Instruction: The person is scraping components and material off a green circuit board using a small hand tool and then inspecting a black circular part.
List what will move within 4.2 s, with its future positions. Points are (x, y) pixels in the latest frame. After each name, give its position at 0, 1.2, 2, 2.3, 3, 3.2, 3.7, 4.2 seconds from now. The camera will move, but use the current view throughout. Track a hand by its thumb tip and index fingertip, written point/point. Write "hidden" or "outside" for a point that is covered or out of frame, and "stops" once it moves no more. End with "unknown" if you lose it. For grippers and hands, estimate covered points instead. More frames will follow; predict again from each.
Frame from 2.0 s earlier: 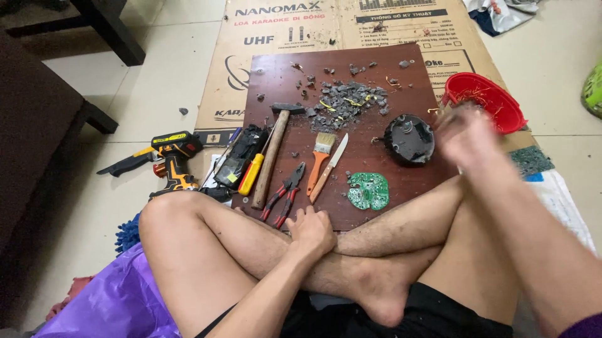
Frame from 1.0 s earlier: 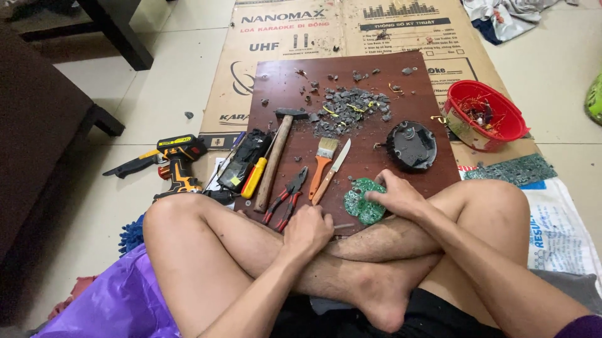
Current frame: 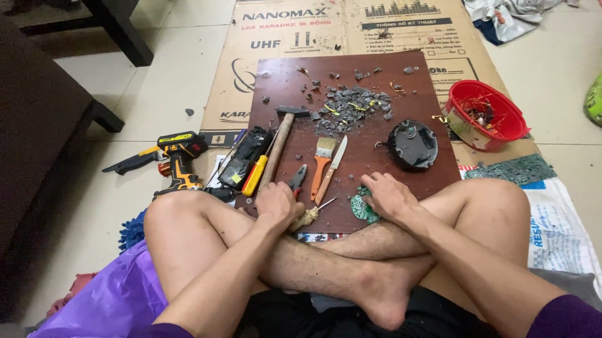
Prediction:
round green circuit board: (363, 207) (366, 207) (375, 191) (373, 197) (370, 199) (370, 199) (370, 199) (368, 193)
red and black pliers: (293, 185) (329, 194) (350, 202) (346, 207) (358, 190) (354, 192) (316, 184) (308, 196)
left hand: (297, 198)/(281, 195) (319, 198)/(310, 189) (350, 221)/(348, 227) (342, 227)/(340, 234) (340, 191)/(339, 189) (336, 192)/(334, 188) (302, 201)/(303, 183) (305, 214)/(295, 197)
right hand: (365, 199)/(367, 186) (365, 188)/(365, 197) (379, 177)/(382, 182) (377, 178)/(379, 174) (384, 160)/(378, 182) (377, 173)/(374, 183) (380, 174)/(383, 178) (365, 193)/(380, 193)

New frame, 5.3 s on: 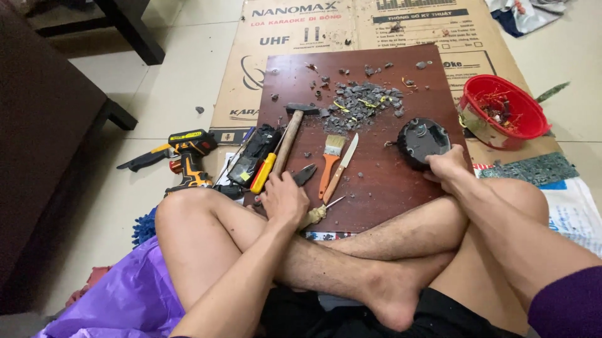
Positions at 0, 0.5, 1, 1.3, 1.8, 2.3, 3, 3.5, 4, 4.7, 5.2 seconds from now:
black circular housing: (423, 143) (400, 165) (393, 168) (416, 154) (387, 178) (384, 168) (394, 176) (396, 176) (371, 177) (372, 195) (369, 198)
red and black pliers: (293, 181) (279, 187) stops
awl with cream handle: (316, 214) (304, 191) (299, 195) (297, 207) stops
blue-handled screwdriver: (238, 153) (238, 153) (238, 153) (238, 153) (237, 149) (275, 165) (354, 199) (337, 207) (330, 211) (335, 215) (341, 211)
left hand: (302, 189)/(287, 180) (316, 198)/(312, 199) (313, 200)/(309, 197) (308, 204)/(302, 201) (231, 173)/(222, 172) (252, 149)/(248, 161) (346, 205)/(337, 197) (338, 212)/(334, 217) (328, 216)/(328, 216) (329, 228)/(335, 225) (340, 224)/(338, 229)
right hand: (427, 156)/(454, 146) (412, 165)/(414, 148) (409, 169)/(413, 158) (434, 159)/(441, 144) (400, 172)/(407, 161) (375, 170)/(376, 148) (343, 187)/(335, 205) (400, 168)/(399, 189) (371, 171)/(396, 182) (362, 173)/(374, 165) (371, 174)/(379, 176)

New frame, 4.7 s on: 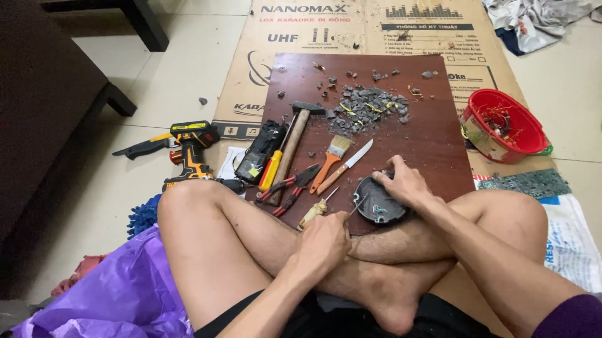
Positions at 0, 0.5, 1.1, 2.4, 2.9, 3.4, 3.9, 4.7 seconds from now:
blue-handled screwdriver: (349, 215) (355, 211) (348, 196) (338, 201) (336, 205) (345, 209) (343, 214) (344, 207)
small gray fragment: hidden hidden hidden hidden (410, 146) (438, 107) stops
left hand: (340, 228)/(345, 225) (352, 225)/(349, 230) (341, 203)/(347, 205) (331, 207)/(336, 206) (327, 212)/(332, 210) (336, 213)/(336, 213) (333, 224)/(339, 222) (337, 210)/(341, 208)
right hand: (372, 176)/(384, 169) (382, 177)/(388, 181) (389, 171)/(389, 180) (374, 193)/(372, 188) (400, 163)/(420, 147) (390, 175)/(386, 177) (388, 174)/(384, 176) (393, 169)/(389, 173)

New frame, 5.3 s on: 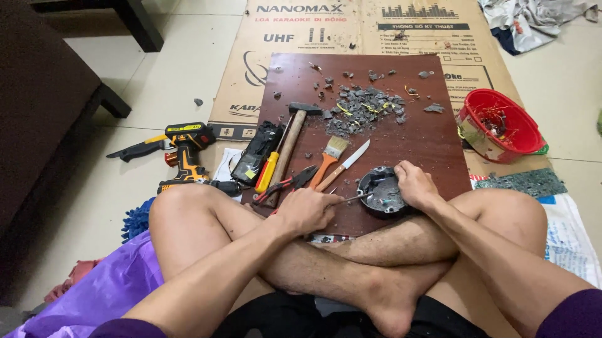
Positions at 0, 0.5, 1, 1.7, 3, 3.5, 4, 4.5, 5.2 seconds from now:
black circular housing: (384, 192) (390, 190) (387, 198) (382, 194) (372, 195) (371, 199) (375, 195) stops
blue-handled screwdriver: (345, 201) (339, 201) (342, 197) (333, 192) (329, 199) (342, 202) (347, 208) (345, 205) (355, 207)
left hand: (332, 210)/(340, 205) (331, 201)/(337, 201) (328, 196)/(324, 198) (324, 186)/(310, 190) (319, 195)/(305, 205) (337, 200)/(321, 216) (342, 207)/(336, 208) (330, 213)/(338, 217) (342, 215)/(352, 214)
right hand: (398, 170)/(392, 172) (399, 167)/(394, 168) (392, 171)/(387, 174) (385, 172)/(379, 177) (373, 175)/(368, 181) (375, 176)/(370, 179) (385, 173)/(381, 180) (386, 174)/(383, 178) (389, 174)/(386, 177)

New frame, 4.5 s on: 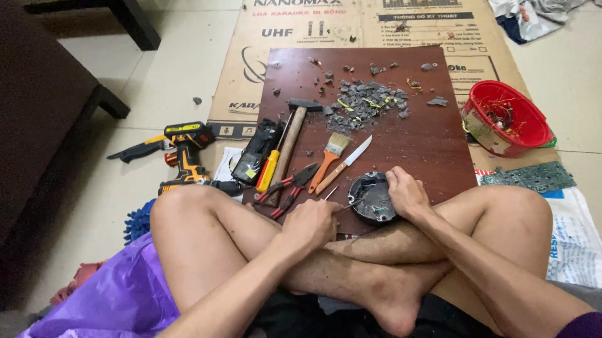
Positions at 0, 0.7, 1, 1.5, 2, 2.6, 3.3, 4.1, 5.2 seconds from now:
blue-handled screwdriver: (344, 207) (355, 208) (359, 206) (350, 200) (346, 201) (345, 203) (344, 202) (344, 202) (341, 194)
gray fragment with yellow label: hidden hidden hidden hidden hidden hidden (372, 203) (376, 98) (376, 98)
left hand: (330, 216)/(338, 219) (342, 217)/(352, 216) (349, 214)/(359, 212) (335, 205)/(342, 204) (329, 208)/(340, 204) (326, 210)/(337, 206) (326, 209)/(336, 207) (330, 209)/(339, 205) (329, 195)/(338, 195)
right hand: (387, 174)/(384, 178) (390, 174)/(387, 177) (390, 174)/(387, 178) (383, 176)/(378, 184) (371, 200)/(364, 190) (380, 203)/(373, 192) (384, 206)/(382, 198) (387, 211)/(399, 191) (386, 165)/(383, 174)

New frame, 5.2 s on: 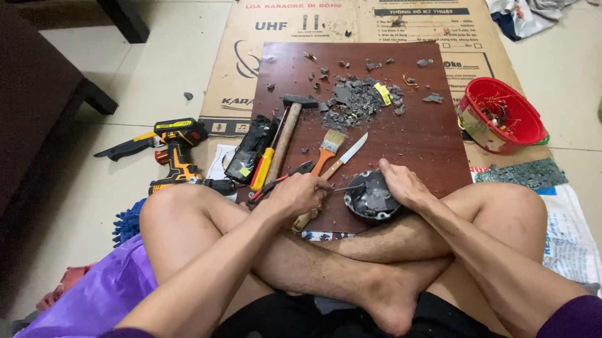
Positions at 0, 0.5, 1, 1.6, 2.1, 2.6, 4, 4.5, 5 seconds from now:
blue-handled screwdriver: (335, 191) (332, 189) (332, 189) (333, 192) (328, 198) (324, 198) (343, 211) (347, 208) (349, 207)
left hand: (323, 192)/(331, 192) (325, 190)/(319, 193) (322, 188)/(309, 194) (326, 189)/(312, 200) (320, 198)/(311, 202) (315, 198)/(308, 203) (339, 214)/(331, 221) (344, 212)/(337, 222) (346, 211)/(339, 220)
right hand: (379, 161)/(376, 170) (377, 164)/(372, 169) (378, 167)/(372, 172) (373, 164)/(367, 172) (374, 180)/(373, 159) (379, 167)/(376, 177) (384, 167)/(381, 175) (387, 164)/(385, 175) (390, 162)/(389, 172)

